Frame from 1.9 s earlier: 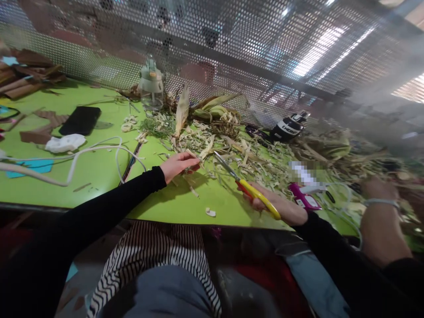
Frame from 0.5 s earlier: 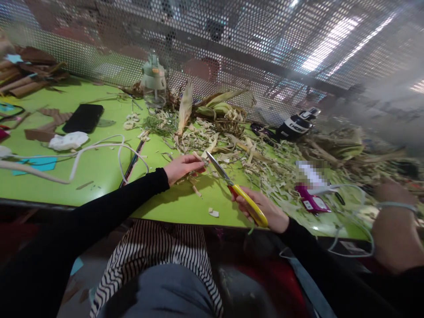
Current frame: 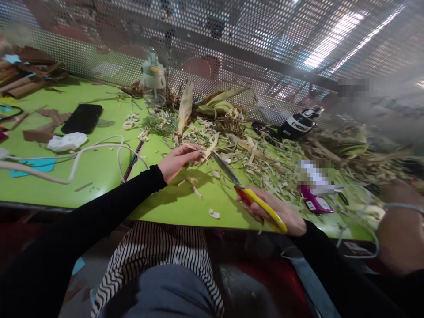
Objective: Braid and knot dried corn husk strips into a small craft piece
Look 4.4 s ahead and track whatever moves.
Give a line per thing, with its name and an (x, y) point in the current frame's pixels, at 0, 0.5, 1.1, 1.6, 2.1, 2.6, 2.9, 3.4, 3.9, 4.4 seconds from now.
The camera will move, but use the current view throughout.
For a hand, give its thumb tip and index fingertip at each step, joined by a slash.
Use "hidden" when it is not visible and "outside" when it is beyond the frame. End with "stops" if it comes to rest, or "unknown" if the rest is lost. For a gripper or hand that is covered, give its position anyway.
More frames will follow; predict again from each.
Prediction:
scissors with yellow and red handles: (242, 187) (241, 193) (240, 193) (243, 195) (244, 198) (239, 187) (232, 184) (222, 178) (214, 177) (215, 179)
small knotted corn husk piece: (199, 152) (199, 152) (200, 153) (202, 156) (202, 156) (188, 141) (189, 140) (189, 142) (186, 146) (190, 150)
left hand: (202, 153)/(202, 150) (203, 156)/(206, 154) (205, 161)/(209, 157) (208, 166)/(208, 157) (206, 163)/(208, 155) (195, 143)/(199, 138) (194, 142)/(193, 139) (193, 143)/(189, 140) (195, 146)/(189, 144) (198, 150)/(192, 149)
right hand: (249, 203)/(240, 201) (253, 207)/(238, 208) (253, 207)/(237, 208) (264, 209)/(237, 212) (261, 207)/(240, 215) (238, 197)/(237, 200) (230, 196)/(229, 196) (224, 187)/(218, 191) (217, 186)/(208, 191) (218, 185)/(212, 196)

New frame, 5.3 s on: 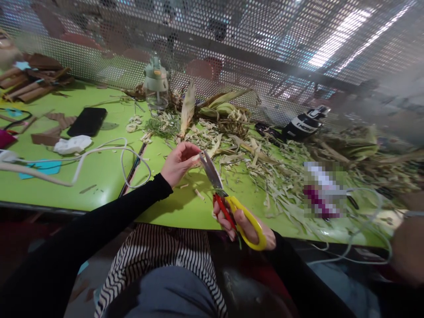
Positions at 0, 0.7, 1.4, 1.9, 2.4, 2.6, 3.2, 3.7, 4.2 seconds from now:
scissors with yellow and red handles: (223, 194) (226, 192) (229, 195) (249, 199) (239, 194) (237, 193) (253, 172) (263, 165) (263, 165)
small knotted corn husk piece: (198, 157) (197, 159) (200, 162) (204, 157) (203, 153) (203, 154) (201, 155) (207, 158) (215, 166)
left hand: (203, 157)/(198, 152) (204, 156)/(198, 153) (205, 159)/(201, 155) (206, 154)/(202, 151) (204, 153)/(196, 150) (205, 153)/(196, 151) (200, 149)/(198, 146) (212, 156)/(211, 149) (213, 160)/(213, 160)
right hand: (236, 209)/(217, 211) (246, 205)/(219, 211) (247, 206)/(224, 215) (259, 220)/(234, 213) (252, 208)/(228, 210) (249, 208)/(229, 212) (252, 177)/(260, 177) (225, 161)/(224, 166) (216, 169)/(214, 179)

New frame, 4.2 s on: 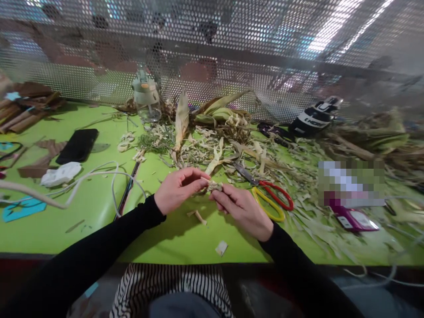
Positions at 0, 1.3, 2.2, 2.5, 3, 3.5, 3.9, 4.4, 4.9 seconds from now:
scissors with yellow and red handles: (257, 185) (258, 187) (241, 209) (240, 207) (236, 208) (246, 203) (260, 218) (240, 238) (233, 231)
small knotted corn husk piece: (212, 186) (209, 174) (204, 175) (206, 177) (206, 179) (197, 177) (195, 170) (199, 176) (201, 181)
left hand: (208, 181)/(210, 179) (204, 174)/(204, 175) (211, 180)/(209, 178) (213, 185)/(212, 183) (214, 187)/(212, 186) (211, 182)/(198, 174) (204, 174)/(202, 171) (208, 181)/(207, 171) (210, 185)/(210, 174)
right hand: (213, 190)/(213, 201) (269, 199)/(273, 196) (245, 223)/(233, 221) (245, 222)/(235, 223) (240, 224)/(230, 222) (245, 213)/(241, 221) (266, 231)/(244, 229) (255, 264)/(239, 258) (244, 257)/(233, 252)

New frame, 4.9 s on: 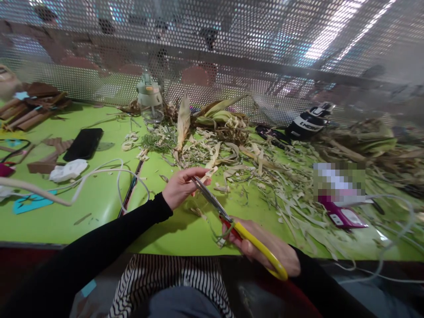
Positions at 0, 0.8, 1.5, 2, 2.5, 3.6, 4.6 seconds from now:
scissors with yellow and red handles: (233, 222) (262, 186) (274, 185) (264, 182) (256, 209) (229, 205) (231, 206)
small knotted corn husk piece: (203, 178) (203, 169) (206, 167) (204, 165) (201, 166) (198, 164) (200, 167)
left hand: (211, 182)/(211, 172) (205, 171)/(202, 169) (207, 171)/(202, 167) (206, 168)/(204, 164) (203, 166)/(200, 161) (199, 166)/(197, 161) (202, 169)/(200, 165)
right hand: (242, 244)/(232, 244) (258, 196)/(265, 196) (206, 168)/(204, 164) (276, 198)/(279, 198) (257, 229)/(247, 222) (232, 217)/(218, 217) (236, 223)/(220, 218)

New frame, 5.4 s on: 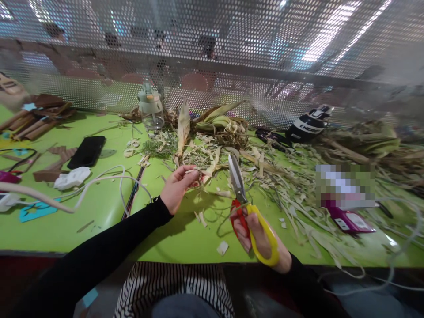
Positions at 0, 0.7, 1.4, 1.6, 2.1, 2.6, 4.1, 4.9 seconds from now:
scissors with yellow and red handles: (245, 206) (240, 213) (232, 213) (231, 215) (262, 185) (258, 185) stops
small knotted corn husk piece: (198, 173) (196, 174) (198, 175) (198, 175) (196, 173) (201, 178) (203, 176) (194, 160)
left hand: (198, 172)/(197, 170) (201, 175)/(195, 166) (202, 176)/(200, 165) (200, 175)/(197, 164) (202, 176)/(196, 169) (203, 173)/(198, 172) (206, 165)/(208, 170) (195, 155)/(195, 152)
right hand: (248, 212)/(231, 216) (245, 221)/(228, 225) (235, 219)/(222, 223) (232, 224)/(219, 230) (262, 188)/(269, 187) (199, 183)/(201, 189) (207, 176)/(198, 181) (201, 171)/(202, 168)

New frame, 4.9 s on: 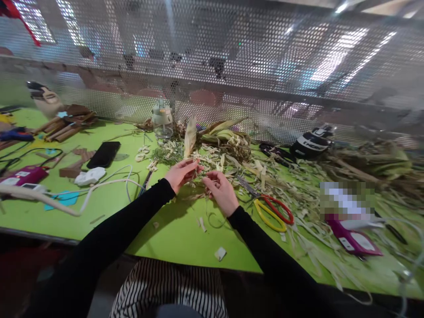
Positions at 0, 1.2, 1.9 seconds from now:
small knotted corn husk piece: (198, 168) (182, 153) (194, 152)
left hand: (199, 163)/(199, 161) (183, 147)/(182, 147) (197, 147)/(195, 145)
right hand: (203, 178)/(205, 176) (205, 178)/(206, 179) (202, 183)/(202, 185)

